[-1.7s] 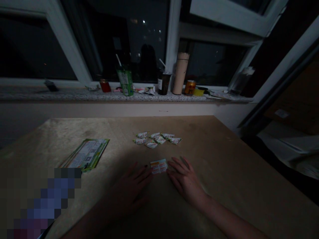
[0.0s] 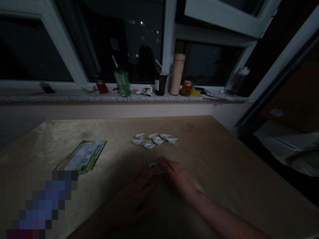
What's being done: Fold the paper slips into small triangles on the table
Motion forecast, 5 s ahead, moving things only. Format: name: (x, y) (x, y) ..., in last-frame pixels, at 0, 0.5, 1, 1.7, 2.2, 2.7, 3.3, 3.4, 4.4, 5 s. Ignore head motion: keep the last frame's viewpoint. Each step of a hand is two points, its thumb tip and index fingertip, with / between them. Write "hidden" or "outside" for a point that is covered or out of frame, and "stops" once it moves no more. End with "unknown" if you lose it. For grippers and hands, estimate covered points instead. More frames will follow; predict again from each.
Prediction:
left hand: (154, 209)/(162, 178) (150, 208)/(164, 189) (148, 190)/(155, 175) (149, 209)/(156, 178) (149, 212)/(156, 177) stops
right hand: (166, 172)/(158, 160) (163, 178)/(158, 174) (165, 181)/(159, 173) (164, 184)/(160, 180) (158, 170)/(162, 170) (156, 165)/(158, 166) (156, 165)/(159, 166) (156, 164)/(159, 165) (157, 164)/(158, 165) (159, 176)/(154, 170)

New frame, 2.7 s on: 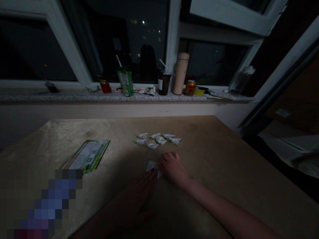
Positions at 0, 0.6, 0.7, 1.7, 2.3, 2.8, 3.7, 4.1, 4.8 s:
right hand: (160, 165)/(162, 166) (159, 165)/(162, 165) (160, 164)/(162, 165) (160, 164)/(161, 165) (163, 176)/(158, 170) (165, 193)/(158, 175) (165, 197)/(158, 177) (166, 192)/(160, 175) (169, 186)/(163, 173)

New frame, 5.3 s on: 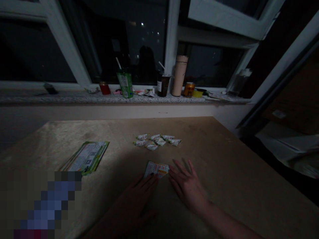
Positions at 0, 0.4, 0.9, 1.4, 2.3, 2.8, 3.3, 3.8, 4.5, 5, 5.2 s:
printed paper slip: (157, 170) (157, 169) (158, 173) (160, 176) (157, 186) (156, 183) (157, 184) (163, 180) (163, 175) stops
left hand: (153, 211)/(160, 181) (153, 212)/(160, 181) (156, 211)/(165, 182) (154, 201)/(163, 182) (147, 191)/(160, 182) (145, 190)/(157, 178) (152, 188)/(158, 183) (150, 186)/(157, 174) (158, 212)/(166, 184) stops
right hand: (172, 180)/(166, 173) (173, 178)/(167, 173) (170, 181)/(165, 166) (166, 186)/(161, 179) (163, 206)/(157, 189) (164, 194)/(154, 189) (166, 194)/(158, 187) (167, 180)/(174, 186) (167, 175)/(174, 183) (172, 186)/(180, 186) (174, 191)/(179, 187)

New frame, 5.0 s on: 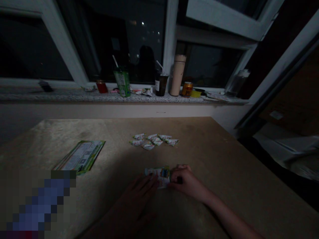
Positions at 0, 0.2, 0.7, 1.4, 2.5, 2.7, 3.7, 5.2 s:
left hand: (152, 213)/(161, 184) (153, 213)/(162, 185) (151, 214)/(162, 186) (150, 209)/(159, 183) (150, 214)/(160, 181) (150, 216)/(161, 182) (151, 218)/(162, 184) (154, 222)/(162, 185)
right hand: (168, 186)/(175, 186) (170, 192)/(175, 188) (169, 190)/(165, 184) (168, 186)/(164, 186) (159, 171)/(162, 171) (159, 170)/(162, 171) (160, 171)/(162, 171) (163, 200)/(157, 182)

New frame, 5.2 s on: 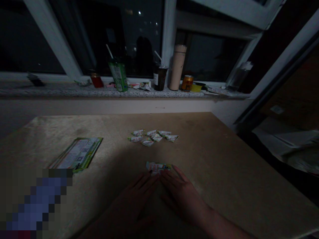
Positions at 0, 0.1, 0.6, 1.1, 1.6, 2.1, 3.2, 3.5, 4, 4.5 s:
left hand: (154, 218)/(161, 181) (154, 218)/(161, 180) (154, 217)/(162, 180) (153, 218)/(161, 180) (154, 219)/(161, 180) (153, 217)/(161, 180) (150, 213)/(161, 183) (149, 215)/(160, 183) (147, 209)/(158, 181) (145, 210)/(156, 181)
right hand: (163, 196)/(157, 178) (164, 196)/(158, 179) (166, 191)/(161, 176) (171, 180)/(164, 172) (171, 178)/(164, 171) (172, 177)/(165, 170) (164, 188)/(157, 181) stops

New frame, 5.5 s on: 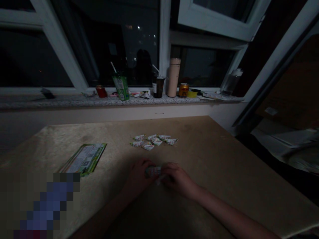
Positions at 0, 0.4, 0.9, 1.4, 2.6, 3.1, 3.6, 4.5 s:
left hand: (157, 175)/(155, 167) (155, 176)/(155, 166) (154, 175)/(154, 165) (151, 175)/(154, 167) (153, 178)/(157, 171) (154, 175)/(158, 171) (151, 179)/(159, 174) (153, 183)/(163, 174)
right hand: (164, 180)/(159, 177) (163, 178)/(158, 164) (164, 178)/(159, 168) (161, 173)/(157, 169) (159, 174)/(156, 171) (162, 174)/(157, 168) (159, 185)/(158, 171) (162, 189)/(158, 173)

